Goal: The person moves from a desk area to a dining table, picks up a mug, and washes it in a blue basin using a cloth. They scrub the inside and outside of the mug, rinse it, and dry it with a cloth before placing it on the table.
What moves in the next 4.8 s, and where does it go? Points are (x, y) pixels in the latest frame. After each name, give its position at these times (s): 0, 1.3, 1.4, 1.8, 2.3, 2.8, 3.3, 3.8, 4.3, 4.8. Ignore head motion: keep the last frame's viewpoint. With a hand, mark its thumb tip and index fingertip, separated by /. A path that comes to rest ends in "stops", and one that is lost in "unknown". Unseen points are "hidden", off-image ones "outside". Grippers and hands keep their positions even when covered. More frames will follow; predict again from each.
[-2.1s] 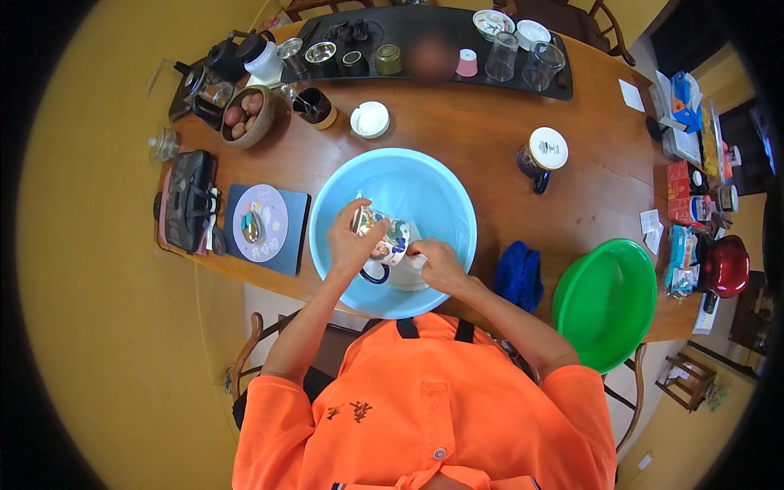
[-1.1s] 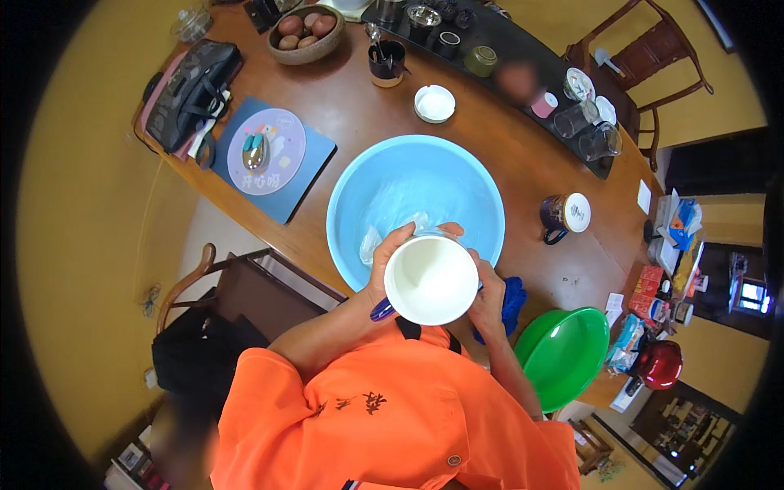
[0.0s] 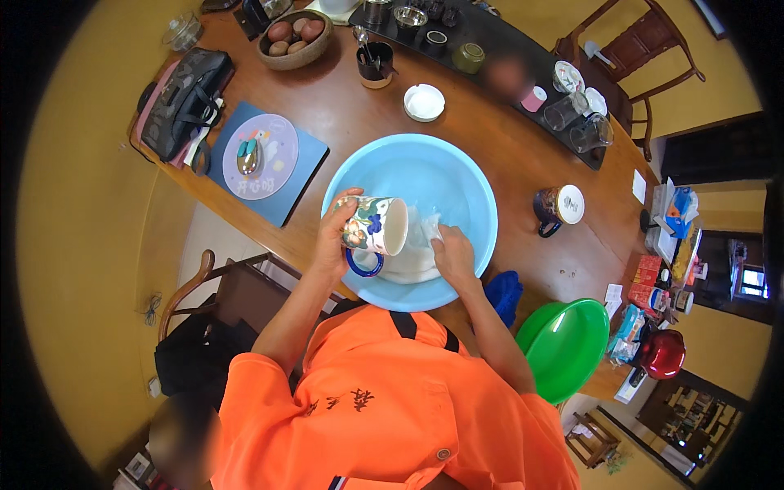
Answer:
floral mug with blue handle: (374, 225) (425, 232) (428, 232) (438, 223) (432, 238) (429, 233) (425, 237) (424, 234) (432, 227) (435, 223)
white cloth: (418, 250) (404, 289) (401, 288) (404, 278) (401, 281) (407, 296) (398, 269) (408, 275) (429, 281) (419, 273)
left hand: (352, 201)/(362, 192) (422, 216)/(417, 197) (424, 209)/(422, 199) (437, 210)/(431, 186) (440, 217)/(436, 213) (432, 222)/(431, 194) (430, 204)/(432, 211) (426, 205)/(428, 210) (430, 225)/(430, 196) (432, 206)/(430, 194)
right hand: (435, 242)/(440, 228) (425, 258)/(418, 241) (422, 262)/(417, 249) (432, 258)/(424, 239) (427, 262)/(418, 250) (430, 268)/(423, 237) (427, 261)/(415, 247) (426, 267)/(412, 251) (435, 266)/(422, 238) (432, 264)/(418, 238)

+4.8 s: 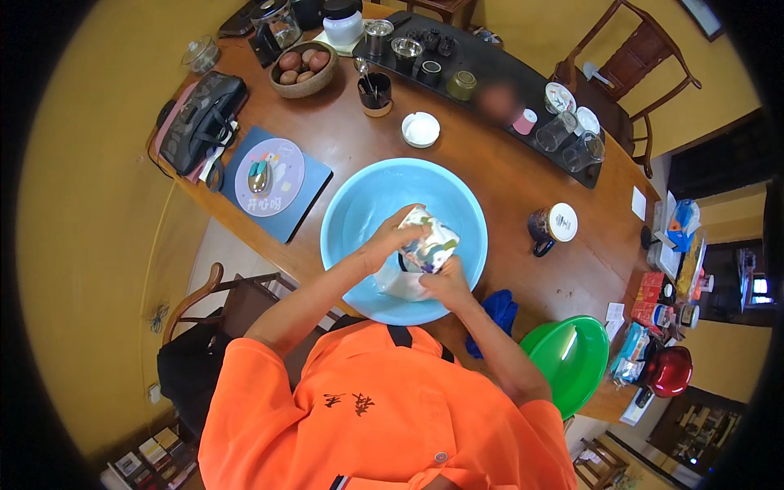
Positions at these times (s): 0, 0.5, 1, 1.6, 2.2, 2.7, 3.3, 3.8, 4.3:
floral mug with blue handle: (428, 241) (418, 256) (412, 262) (417, 264) (415, 262) (415, 263) (421, 246) (424, 240) (420, 247)
white cloth: (403, 282) (401, 287) (420, 294) (427, 282) (424, 277) (421, 277) stops
left hand: (423, 225)/(424, 215) (414, 226)/(424, 231) (407, 233)/(423, 248) (413, 233)/(422, 247) (412, 229)/(420, 243) (414, 231)/(421, 248) (417, 214)/(420, 221) (417, 216)/(426, 213) (415, 217)/(423, 228)
right hand: (424, 281)/(411, 255) (413, 296)/(405, 273) (430, 260)/(425, 252) (426, 300)/(418, 279) (411, 304)/(399, 278) (424, 294)/(413, 273) (410, 282)/(406, 255) (419, 271)/(416, 255) (420, 276)/(412, 259)

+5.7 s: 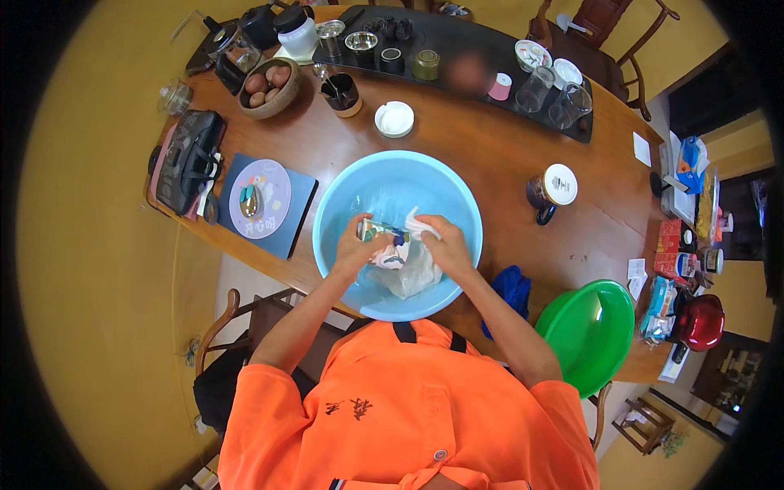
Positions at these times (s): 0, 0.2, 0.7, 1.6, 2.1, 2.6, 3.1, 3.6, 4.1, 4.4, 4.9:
floral mug with blue handle: (385, 243) (390, 237) (403, 254) (386, 264) (381, 280) (399, 259) (392, 268) (439, 218) (418, 231) (417, 233) (416, 245)
white cloth: (413, 263) (400, 241) (423, 241) (415, 265) (297, 247) (297, 247) (297, 247) (400, 263) (368, 274) stops
left hand: (388, 236)/(373, 216) (400, 253)/(385, 208) (405, 245)/(398, 218) (365, 232)/(411, 235) (386, 240)/(433, 254) (394, 240)/(431, 246) (393, 220)/(424, 234) (411, 271)/(409, 254) (398, 248)/(400, 223) (398, 250)/(398, 220) (403, 251)/(408, 229)
right hand: (423, 238)/(414, 223) (406, 248)/(400, 232) (424, 247)/(418, 234) (452, 254)/(450, 240) (454, 260)/(453, 243) (469, 246)/(457, 253) (439, 293)/(444, 298) (459, 265)/(469, 258) (459, 258)/(453, 283) (459, 258)/(455, 290) (442, 276)/(439, 297)

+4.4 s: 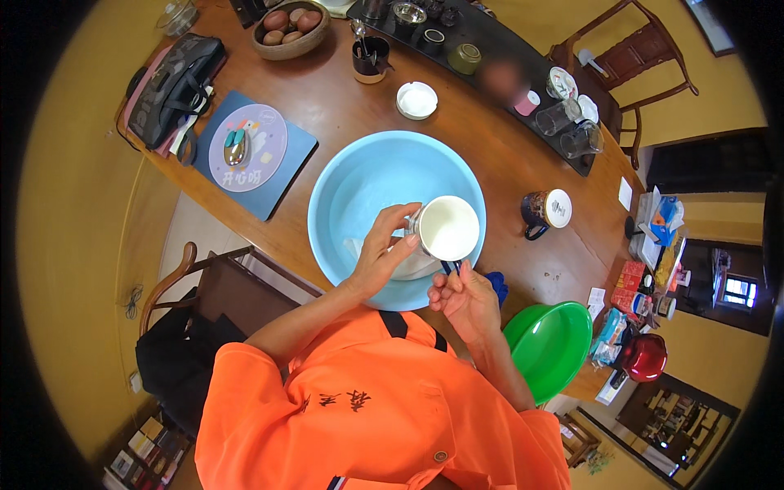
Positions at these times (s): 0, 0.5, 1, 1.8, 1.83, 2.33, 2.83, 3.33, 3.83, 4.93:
floral mug with blue handle: (445, 228) (436, 239) (441, 236) (441, 246) (441, 247) (426, 245) (525, 156) (498, 168) (509, 170) (509, 170)
white cloth: (412, 263) (412, 263) (412, 263) (412, 263) (412, 263) (412, 263) (412, 263) (457, 237) (478, 247) (481, 254)
left hand: (413, 239)/(415, 207) (412, 240)/(419, 217) (397, 212)/(408, 229) (414, 185)/(443, 206) (415, 185)/(442, 206) (440, 213)/(463, 238) (420, 236)/(424, 234) (404, 275)/(410, 254) (399, 255)/(408, 245) (389, 193)/(387, 177)
right hand: (471, 260)/(461, 289) (450, 273)/(441, 293) (454, 274)/(444, 290) (472, 286)/(458, 317) (472, 287)/(458, 318) (472, 278)/(463, 311) (532, 182)/(521, 203) (505, 186)/(495, 204) (486, 226)/(493, 209) (420, 231)/(401, 220)

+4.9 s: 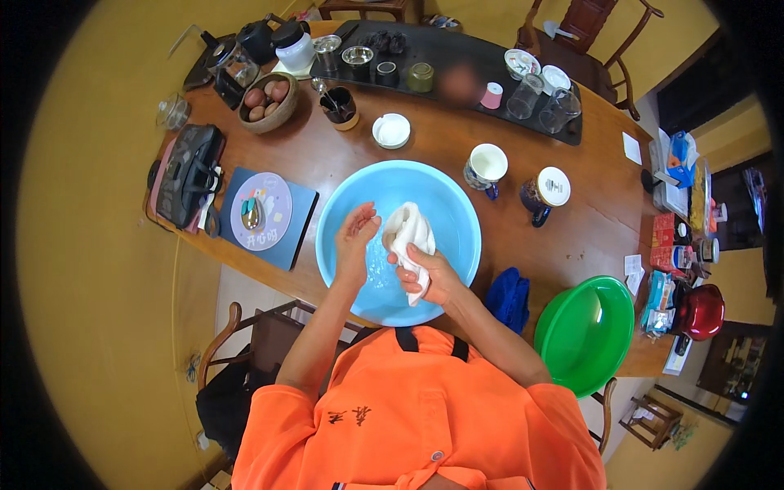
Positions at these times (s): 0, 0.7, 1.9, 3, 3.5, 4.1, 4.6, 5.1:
white cloth: (410, 245) (400, 244) (397, 241) (407, 246) (402, 235) (400, 244) (402, 239) (503, 234)
left hand: (378, 220)/(377, 207) (410, 219)/(400, 215) (407, 214)/(400, 215) (413, 210)/(423, 203) (398, 206)/(402, 200) (396, 217)/(387, 212) (373, 211)/(404, 212) (445, 195)/(450, 192)
right hand: (411, 246)/(396, 241) (390, 256)/(390, 260) (389, 277)/(413, 225) (393, 257)/(396, 262) (384, 251)/(393, 239) (395, 248)/(399, 241) (388, 255)/(402, 235) (512, 227)/(499, 213)

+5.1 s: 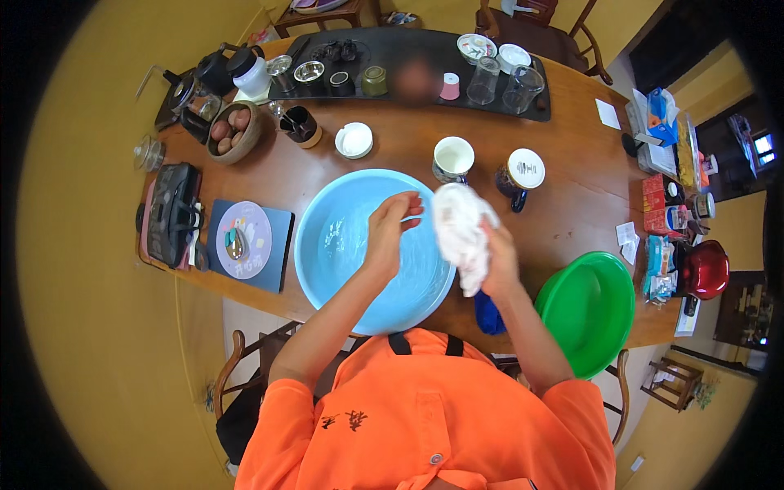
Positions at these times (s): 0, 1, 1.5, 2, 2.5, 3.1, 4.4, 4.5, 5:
floral mug with blue handle: (452, 160) (483, 166) (483, 220) (479, 216) (471, 247) (453, 293) (464, 253) (457, 258) (452, 291)
white cloth: (462, 234) (567, 217) (499, 238) (485, 247) (504, 279) (469, 310) (497, 292) (495, 295) (466, 319)
left hand: (409, 199)/(416, 193) (475, 198)/(465, 213) (479, 260)/(458, 252) (470, 256)/(451, 248) (477, 251)/(460, 193) (461, 255)/(469, 256) (457, 256)/(444, 212) (454, 261)/(439, 217) (447, 244)/(463, 247)
right hand: (482, 220)/(468, 207) (572, 239)/(577, 203) (495, 249)/(497, 245) (476, 259)/(489, 227) (488, 260)/(480, 227) (453, 335)/(459, 300) (482, 251)/(468, 237) (480, 256)/(465, 239) (444, 335)/(452, 302)

